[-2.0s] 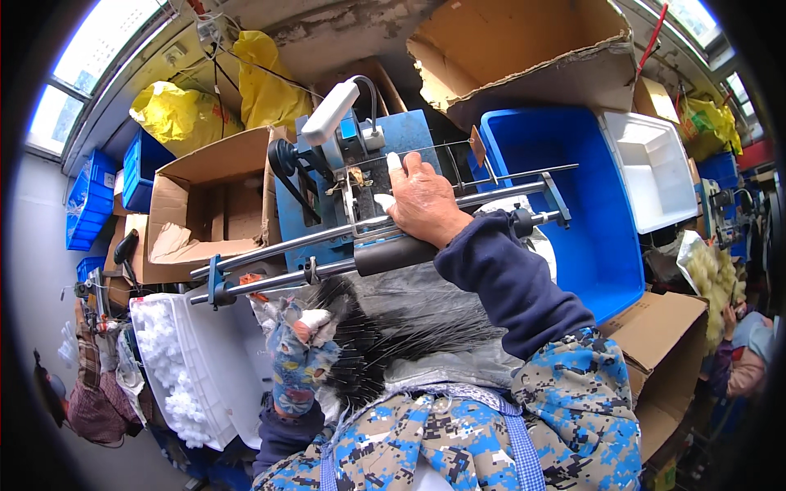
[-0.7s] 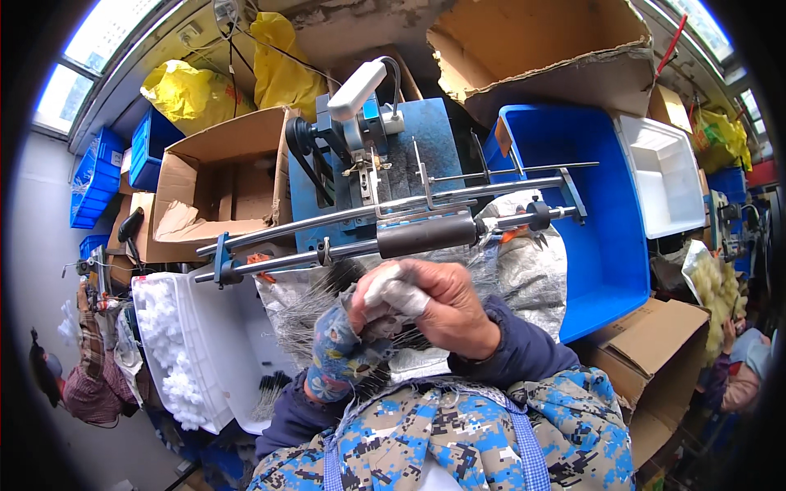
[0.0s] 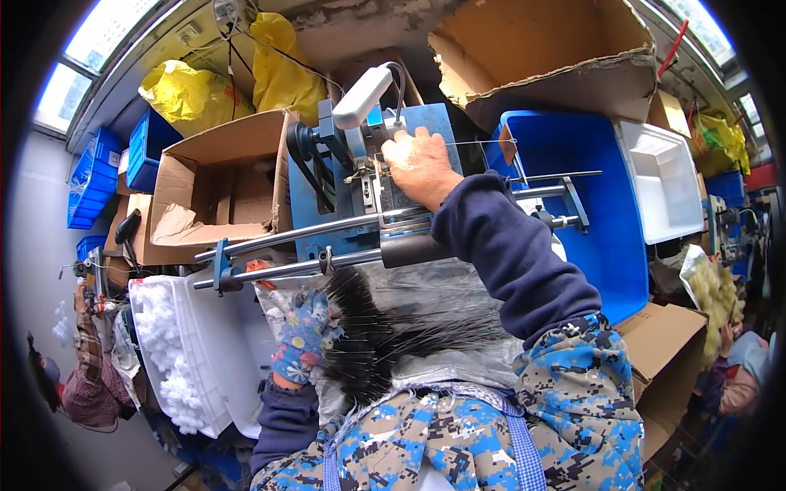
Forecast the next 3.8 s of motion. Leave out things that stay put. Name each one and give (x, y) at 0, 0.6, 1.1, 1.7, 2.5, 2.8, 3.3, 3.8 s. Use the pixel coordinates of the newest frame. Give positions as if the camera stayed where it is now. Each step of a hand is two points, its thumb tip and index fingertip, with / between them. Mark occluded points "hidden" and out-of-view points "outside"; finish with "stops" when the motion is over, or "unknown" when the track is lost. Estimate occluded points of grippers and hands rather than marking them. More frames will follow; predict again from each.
sliding carriage with black cylindrical grip: (426, 248) (425, 247) (389, 251) (432, 246) stops
thin wire brush: (450, 144) (433, 145) (406, 147) (443, 142) hidden hidden hidden hidden
thin wire brush: hidden hidden hidden hidden (455, 159) (452, 143) stops
left hand: (335, 331)/(330, 309) (334, 329)/(337, 312) (339, 323)/(346, 314) (341, 318)/(336, 301) (332, 331)/(328, 313) (328, 332)/(324, 311) (345, 331)/(351, 320) (356, 334)/(358, 322)
right hand: (393, 162)/(392, 157) (410, 182)/(421, 148) (374, 196)/(393, 154) (453, 150)/(451, 141) (416, 160)/(406, 154) (401, 159)/(399, 155) stops

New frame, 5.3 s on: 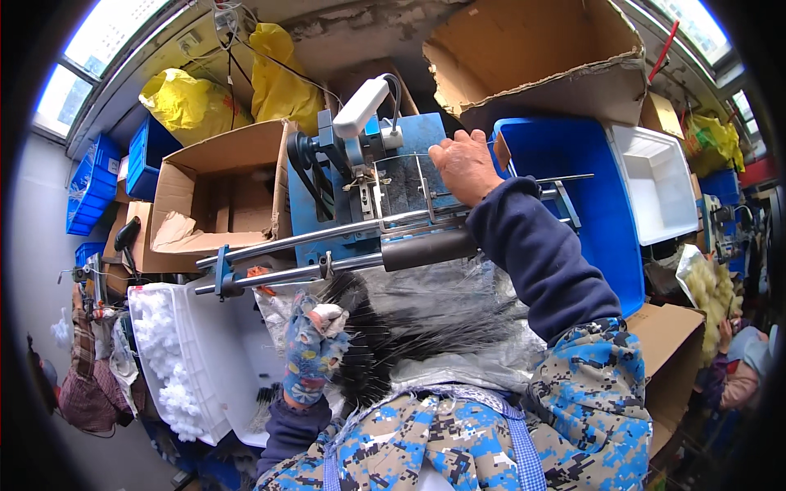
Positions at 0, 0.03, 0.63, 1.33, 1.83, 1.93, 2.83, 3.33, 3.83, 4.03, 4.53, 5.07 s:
thin wire brush: hidden hidden (476, 166) (444, 153) (438, 151) (427, 153) (425, 154) hidden hidden hidden hidden hidden
thin wire brush: hidden hidden hidden hidden hidden hidden hidden hidden (465, 165) (448, 151) (440, 150) (436, 150)
left hand: (332, 323)/(328, 314) (323, 322)/(318, 316) (329, 330)/(330, 319) (330, 338)/(325, 322) (323, 337)/(323, 321) (327, 336)/(329, 323) (326, 323)/(318, 316) (305, 322)/(304, 315) (322, 334)/(318, 317) (320, 335)/(318, 321) (335, 336)/(337, 319) (340, 335)/(346, 321)
right hand: (450, 160)/(445, 156) (454, 163)/(450, 163) (455, 189)/(433, 186) (396, 169)/(396, 165) (401, 171)/(407, 152) (409, 192)/(417, 160) (426, 183)/(432, 155) (431, 285)/(421, 262) (407, 167)/(398, 160) (389, 167)/(390, 164) stops

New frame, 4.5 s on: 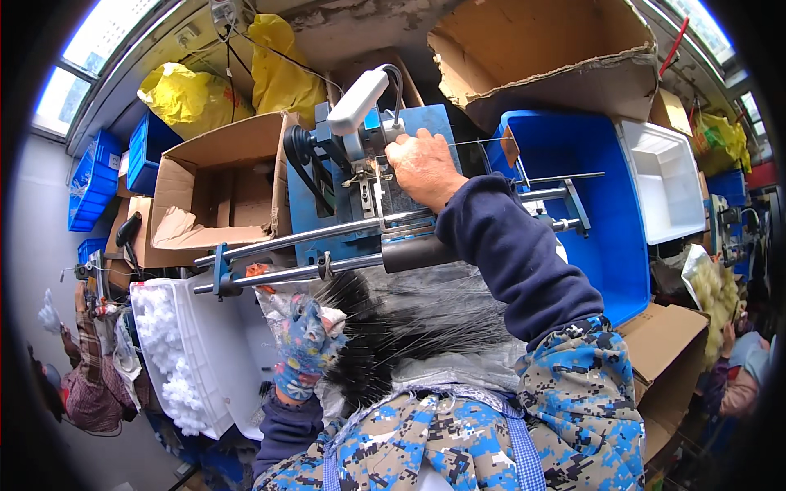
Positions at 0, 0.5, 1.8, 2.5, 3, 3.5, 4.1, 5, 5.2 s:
sliding carriage with black cylindrical grip: (429, 252) (426, 252) (430, 249) (430, 249) (430, 249) (429, 251) (426, 251) (398, 254) (379, 256)
thin wire brush: hidden hidden hidden (414, 276) (456, 146) (454, 147) (451, 146) (415, 149) (399, 152)
left hand: (337, 333)/(339, 316) (343, 333)/(349, 318) (340, 332)/(339, 315) (381, 342)/(372, 317) (320, 325)/(320, 305) (330, 323)/(331, 302) (340, 331)/(350, 308) (350, 340)/(350, 314) (345, 338)/(348, 312)
right hand: (401, 163)/(398, 160) (396, 163)/(397, 157) (440, 171)/(445, 145) (426, 289)/(401, 285) (407, 160)/(406, 155) (405, 163)/(404, 158) (400, 163)/(400, 160) (385, 199)/(402, 157) (374, 201)/(390, 158)

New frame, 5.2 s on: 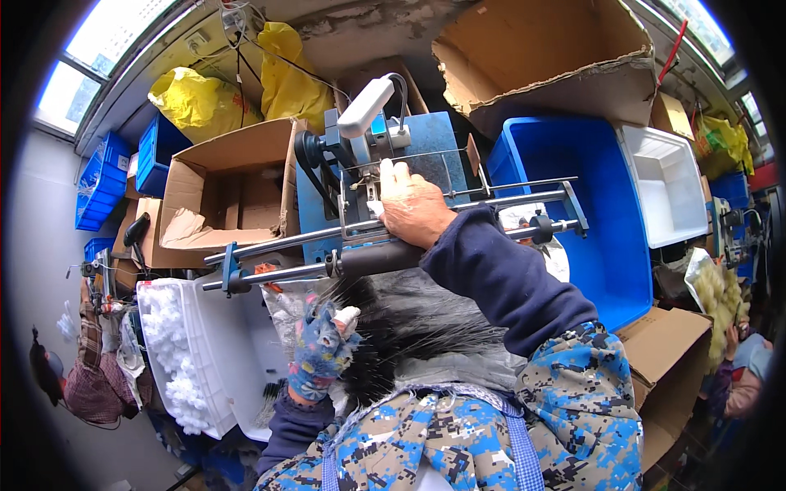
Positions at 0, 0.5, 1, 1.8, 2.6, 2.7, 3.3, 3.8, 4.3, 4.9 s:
sliding carriage with black cylindrical grip: (383, 258) (435, 250) (435, 250) (435, 250) (431, 254) (433, 252) (407, 255) (434, 252) stops
thin wire brush: (403, 157) (447, 150) hidden hidden hidden hidden hidden hidden hidden hidden
thin wire brush: hidden hidden (380, 316) (452, 152) (447, 149) (448, 149) (421, 154) (439, 152) hidden hidden
left hand: (350, 337)/(353, 311) (354, 327)/(351, 307) (387, 328)/(377, 305) (325, 319)/(327, 309) (342, 322)/(341, 309) (340, 320)/(342, 310) (343, 319)/(342, 310) (338, 321)/(334, 311) (312, 322)/(305, 316) (347, 327)/(345, 315)
right hand: (379, 205)/(394, 163) (466, 160)/(463, 153) (378, 328)/(366, 315) (407, 169)/(406, 163) (400, 171)/(401, 166) (404, 168)/(406, 158) (393, 203)/(410, 161) (431, 200)/(437, 170) (483, 228)/(476, 225) (451, 162)/(435, 151)

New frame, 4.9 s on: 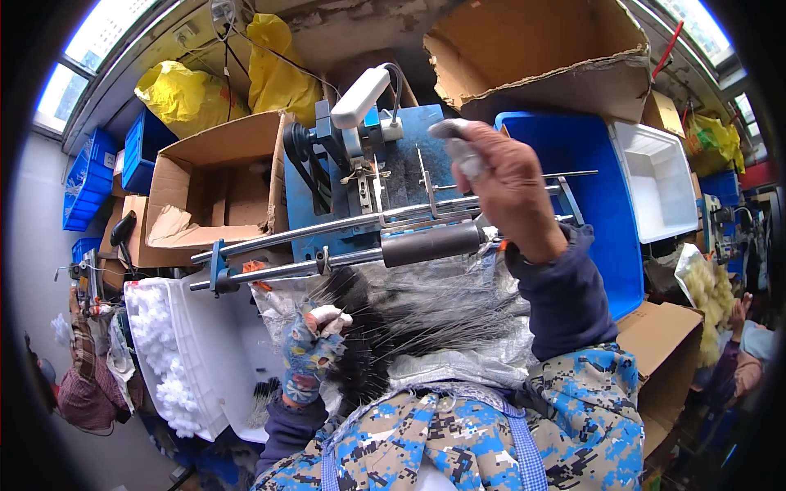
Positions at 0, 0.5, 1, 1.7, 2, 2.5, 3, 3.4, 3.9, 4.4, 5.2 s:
sliding carriage with black cylindrical grip: (430, 245) (430, 245) (429, 247) (425, 246) (422, 247) (407, 249) (433, 243) (433, 243) (433, 243) (429, 246) (420, 246)
thin wire brush: (457, 142) (452, 144) (454, 146) (435, 145) (434, 144) (422, 146) (444, 148) hidden hidden hidden hidden
thin wire brush: hidden hidden hidden hidden hidden hidden hidden (374, 307) (461, 143) (452, 144) (433, 144)
left hand: (341, 322)/(339, 311) (348, 321)/(348, 312) (351, 319)/(350, 313) (352, 325)/(350, 313) (357, 323)/(355, 312) (343, 322)/(342, 313) (329, 316)/(326, 306) (373, 323)/(360, 297) (360, 314)/(355, 296) (354, 317)/(354, 302) (362, 318)/(358, 304)
right hand: (455, 154)/(438, 142) (404, 159)/(402, 154) (406, 161)/(401, 154) (418, 189)/(428, 155) (411, 193)/(423, 154) (401, 198)/(412, 157) (463, 158)/(455, 159) (378, 324)/(363, 304) (411, 158)/(410, 153) (402, 161)/(399, 155) (408, 194)/(422, 152)

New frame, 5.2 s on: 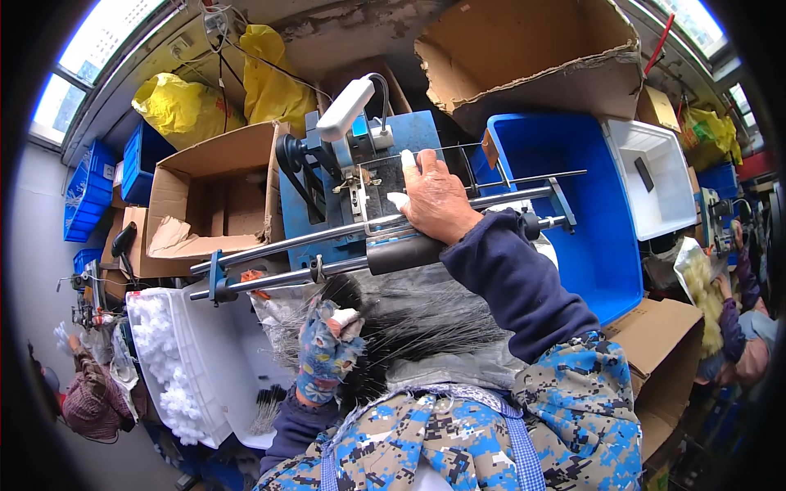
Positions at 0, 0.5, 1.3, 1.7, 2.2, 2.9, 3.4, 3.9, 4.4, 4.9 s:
sliding carriage with black cylindrical grip: (411, 253) (406, 254) (419, 252) (419, 252) (419, 252) (420, 252) (421, 252) (362, 264) (422, 250) (422, 250)
thin wire brush: hidden hidden hidden (454, 162) (435, 149) (433, 148) (427, 151) (384, 158) (429, 150) hidden
left hand: (356, 325)/(351, 312) (339, 327)/(333, 314) (346, 332)/(333, 310) (324, 323)/(313, 300) (331, 323)/(324, 307) (346, 331)/(349, 317) (354, 326)/(354, 316) (347, 332)/(349, 321) (344, 325)/(337, 316) (373, 334)/(366, 316)
right hand: (398, 202)/(410, 160) (395, 205)/(405, 171) (417, 317)/(410, 298) (441, 175)/(420, 167) (386, 173)/(384, 168) (389, 168)/(392, 158) (408, 203)/(419, 165) (359, 213)/(372, 167) (448, 159)/(443, 148) (373, 326)/(361, 313)

